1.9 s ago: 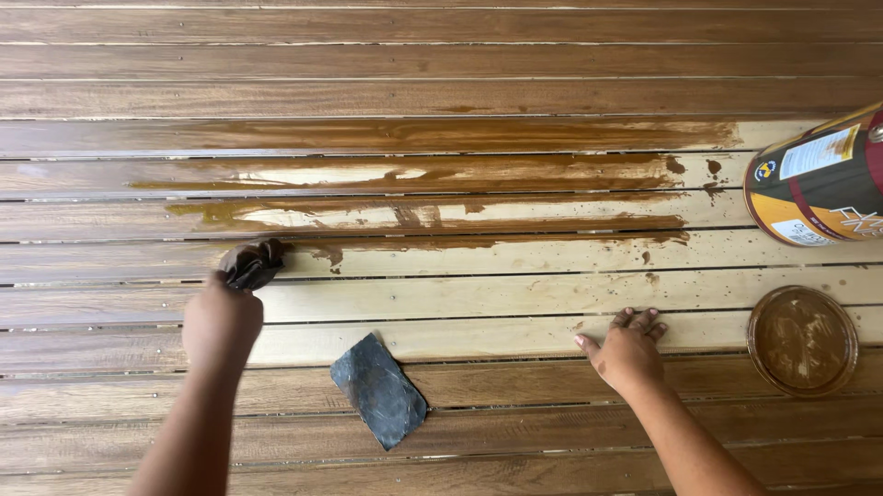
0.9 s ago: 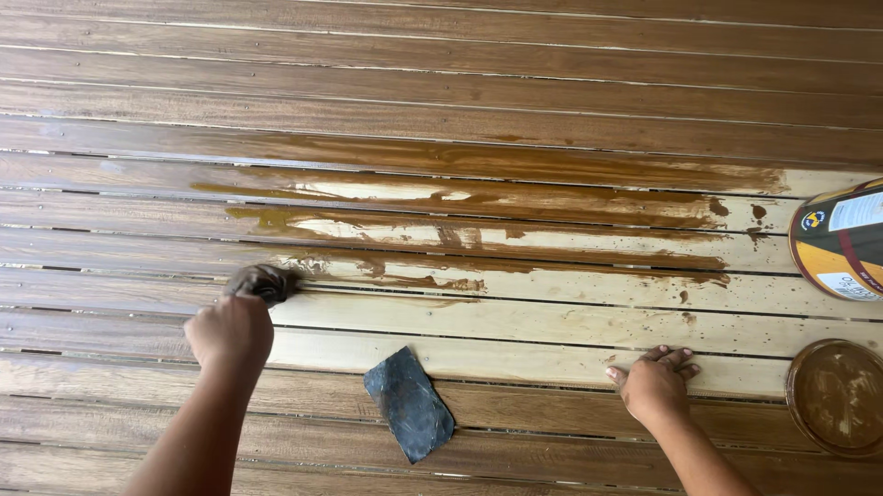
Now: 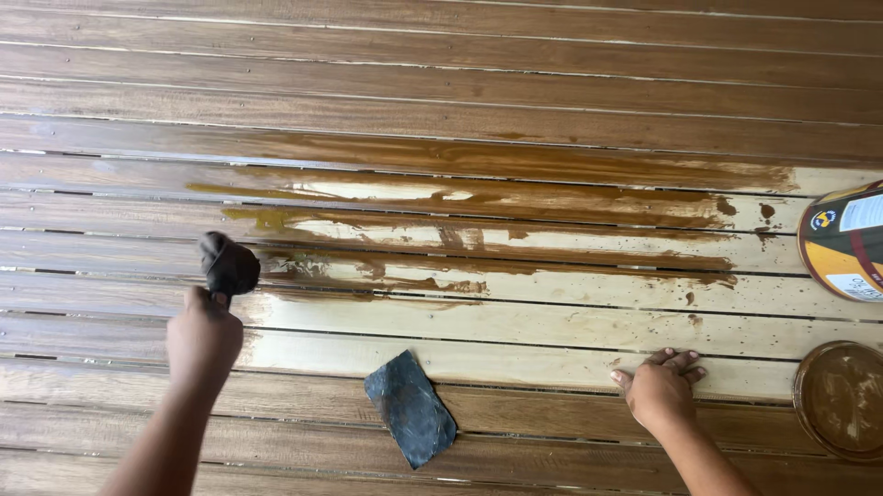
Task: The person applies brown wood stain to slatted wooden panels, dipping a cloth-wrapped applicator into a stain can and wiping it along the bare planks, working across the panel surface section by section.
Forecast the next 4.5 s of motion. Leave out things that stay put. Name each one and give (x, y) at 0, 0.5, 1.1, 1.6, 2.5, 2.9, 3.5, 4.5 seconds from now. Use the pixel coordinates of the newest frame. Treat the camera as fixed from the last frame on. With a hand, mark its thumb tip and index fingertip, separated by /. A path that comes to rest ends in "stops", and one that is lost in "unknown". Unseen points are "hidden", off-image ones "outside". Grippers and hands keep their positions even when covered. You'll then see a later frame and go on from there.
cloth-wrapped stain applicator: (228, 266) (282, 285) (294, 282) (226, 275) (147, 270) (250, 274) (162, 264) (506, 275)
left hand: (221, 299)/(213, 306) (259, 325)/(259, 327) (280, 325)/(273, 317) (219, 308)/(214, 328) (143, 307)/(136, 330) (220, 319)/(216, 333) (157, 303)/(152, 323) (512, 316)/(505, 320)
right hand: (614, 370)/(673, 347) (616, 368)/(675, 344) (601, 360)/(656, 329) (477, 376)/(541, 301) (497, 374)/(554, 311) (494, 373)/(552, 313) (485, 375)/(546, 315) (641, 352)/(659, 316)

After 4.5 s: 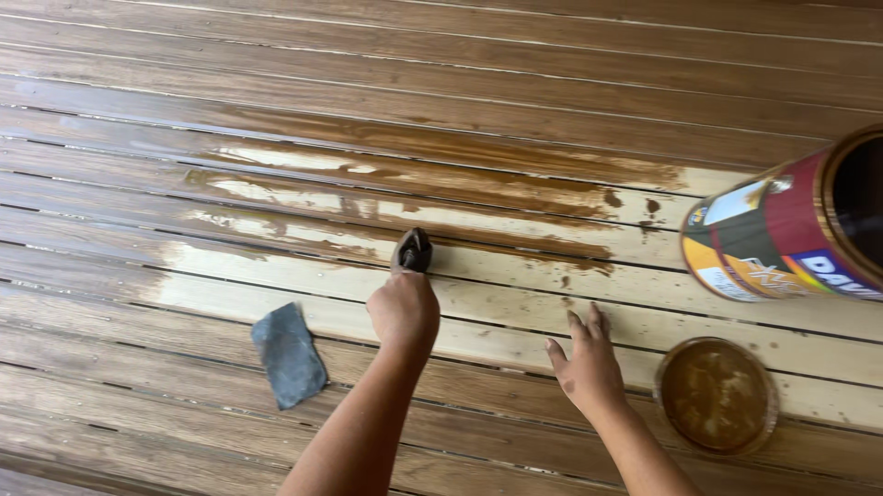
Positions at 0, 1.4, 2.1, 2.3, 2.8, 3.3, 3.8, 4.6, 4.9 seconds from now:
cloth-wrapped stain applicator: (413, 252) (525, 280) (434, 264) (456, 265) (568, 296) (432, 272) (569, 266) (510, 294) (510, 298)
left hand: (412, 290)/(410, 295) (520, 322)/(505, 324) (431, 301)/(418, 302) (442, 312)/(427, 282) (576, 333)/(553, 317) (437, 300)/(421, 312) (530, 319)/(536, 289) (493, 346)/(483, 307) (487, 365)/(486, 312)
right hand: (544, 342)/(569, 310) (597, 383)/(615, 347) (611, 381)/(611, 344) (610, 380)/(610, 343) (608, 379)/(617, 341) (603, 379)/(616, 341) (607, 384)/(618, 343) stops

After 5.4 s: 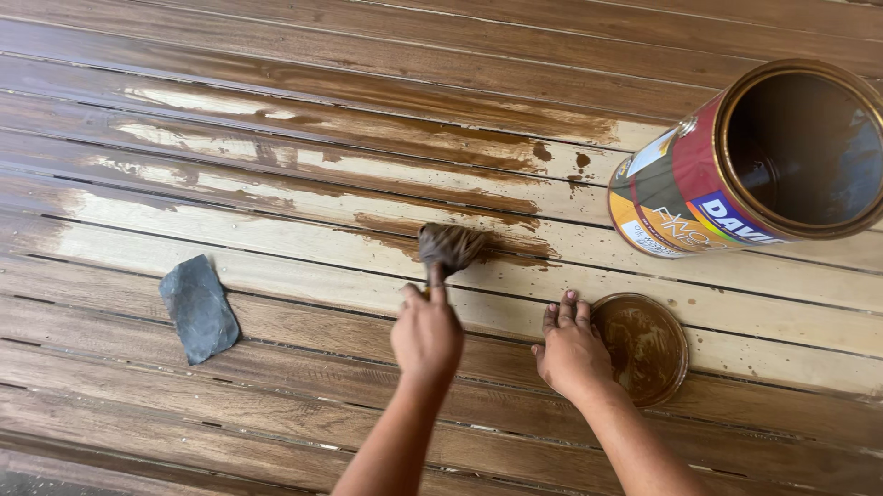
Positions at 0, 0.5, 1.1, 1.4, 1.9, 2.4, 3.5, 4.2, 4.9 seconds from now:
cloth-wrapped stain applicator: (450, 248) (412, 232) (478, 246) (285, 214) (395, 232) (247, 191) (329, 219) (212, 196) (351, 229)
left hand: (432, 312)/(434, 268) (397, 281)/(387, 250) (450, 289)/(434, 271) (275, 249)/(269, 247) (373, 270)/(365, 277) (209, 241)/(208, 193) (332, 254)/(321, 255) (218, 243)/(197, 238) (324, 271)/(323, 244)
right hand: (537, 346)/(553, 306) (540, 349)/(551, 306) (543, 337)/(563, 303) (536, 329)/(565, 303) (426, 315)/(458, 284) (416, 327)/(453, 286) (409, 332)/(450, 285) (411, 329)/(454, 287) (444, 333)/(487, 290)

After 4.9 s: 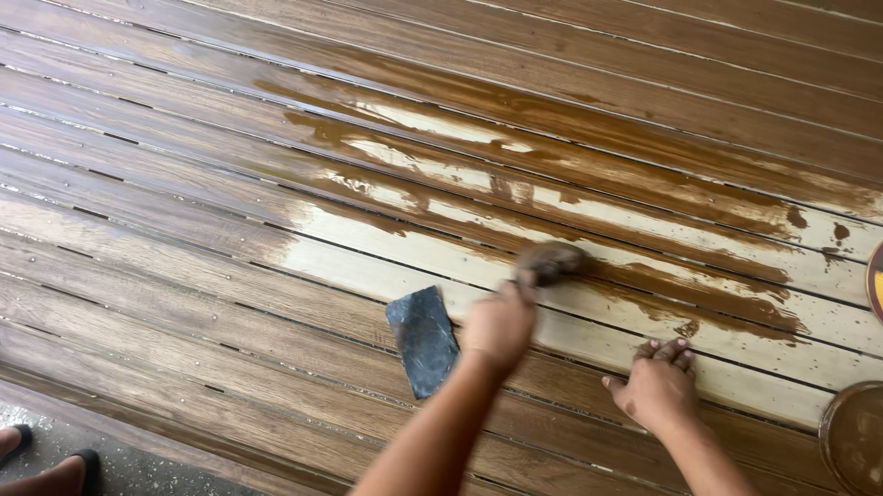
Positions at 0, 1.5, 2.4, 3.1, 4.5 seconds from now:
cloth-wrapped stain applicator: (549, 265) (333, 240) (272, 220) (309, 241) (351, 247)
blue-gray sandpaper sheet: (424, 340) (421, 343) (399, 459) stops
left hand: (516, 305)/(512, 275) (309, 281)/(302, 282) (262, 259)/(259, 264) (283, 270)/(287, 245) (341, 276)/(328, 293)
right hand: (609, 377)/(660, 339) (435, 370)/(473, 325) (452, 452)/(433, 429) (457, 351)/(469, 310) (494, 367)/(498, 331)

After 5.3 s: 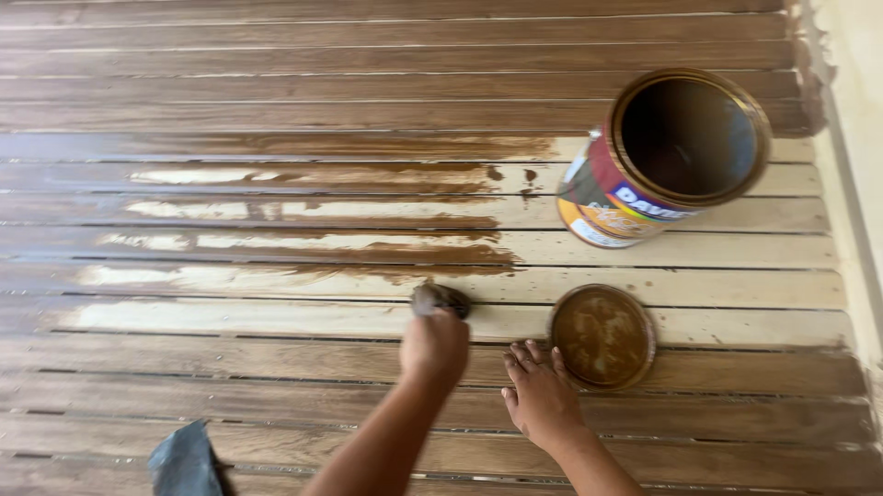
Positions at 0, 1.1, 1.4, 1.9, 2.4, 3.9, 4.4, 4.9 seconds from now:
cloth-wrapped stain applicator: (439, 300) (437, 285) (461, 282) (487, 292) (504, 310) (327, 315) (439, 334) (219, 318)
left hand: (451, 343)/(439, 347) (412, 326)/(411, 299) (439, 339)/(429, 319) (468, 343)/(460, 323) (481, 359)/(471, 326) (325, 352)/(310, 330) (418, 391)/(410, 350) (184, 370)/(187, 327)
right hand: (506, 387)/(508, 349) (530, 389)/(540, 345) (530, 391)/(544, 347) (524, 391)/(541, 347) (526, 388)/(542, 344) (530, 385)/(545, 346) (537, 388)/(557, 350) (395, 394)/(420, 347)

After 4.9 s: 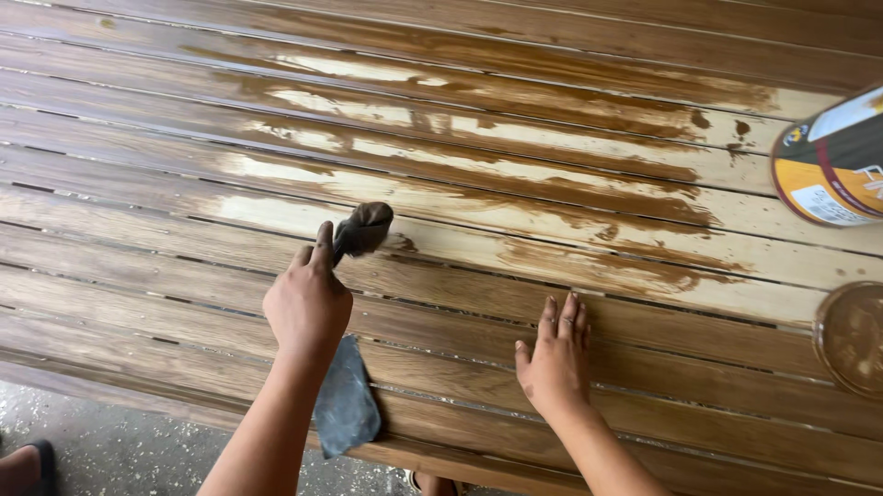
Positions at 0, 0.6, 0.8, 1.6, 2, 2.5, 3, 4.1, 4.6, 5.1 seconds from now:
cloth-wrapped stain applicator: (362, 231) (330, 228) (252, 221) (252, 220) (257, 217) (349, 224) (238, 194) (254, 218) (283, 235) (390, 256)
left hand: (325, 280)/(328, 235) (305, 286)/(297, 254) (240, 267)/(235, 237) (270, 253)/(254, 238) (247, 269)/(236, 239) (341, 280)/(334, 239) (241, 223)/(237, 219) (266, 272)/(247, 239) (272, 295)/(261, 257) (405, 319)/(383, 274)
right hand: (521, 341)/(555, 297) (416, 339)/(481, 281) (408, 340)/(485, 281) (409, 350)/(485, 280) (411, 353)/(487, 285) (412, 354)/(489, 284) (406, 353)/(483, 284) (407, 355)/(484, 282) (403, 357)/(477, 277) (460, 337)/(496, 278)

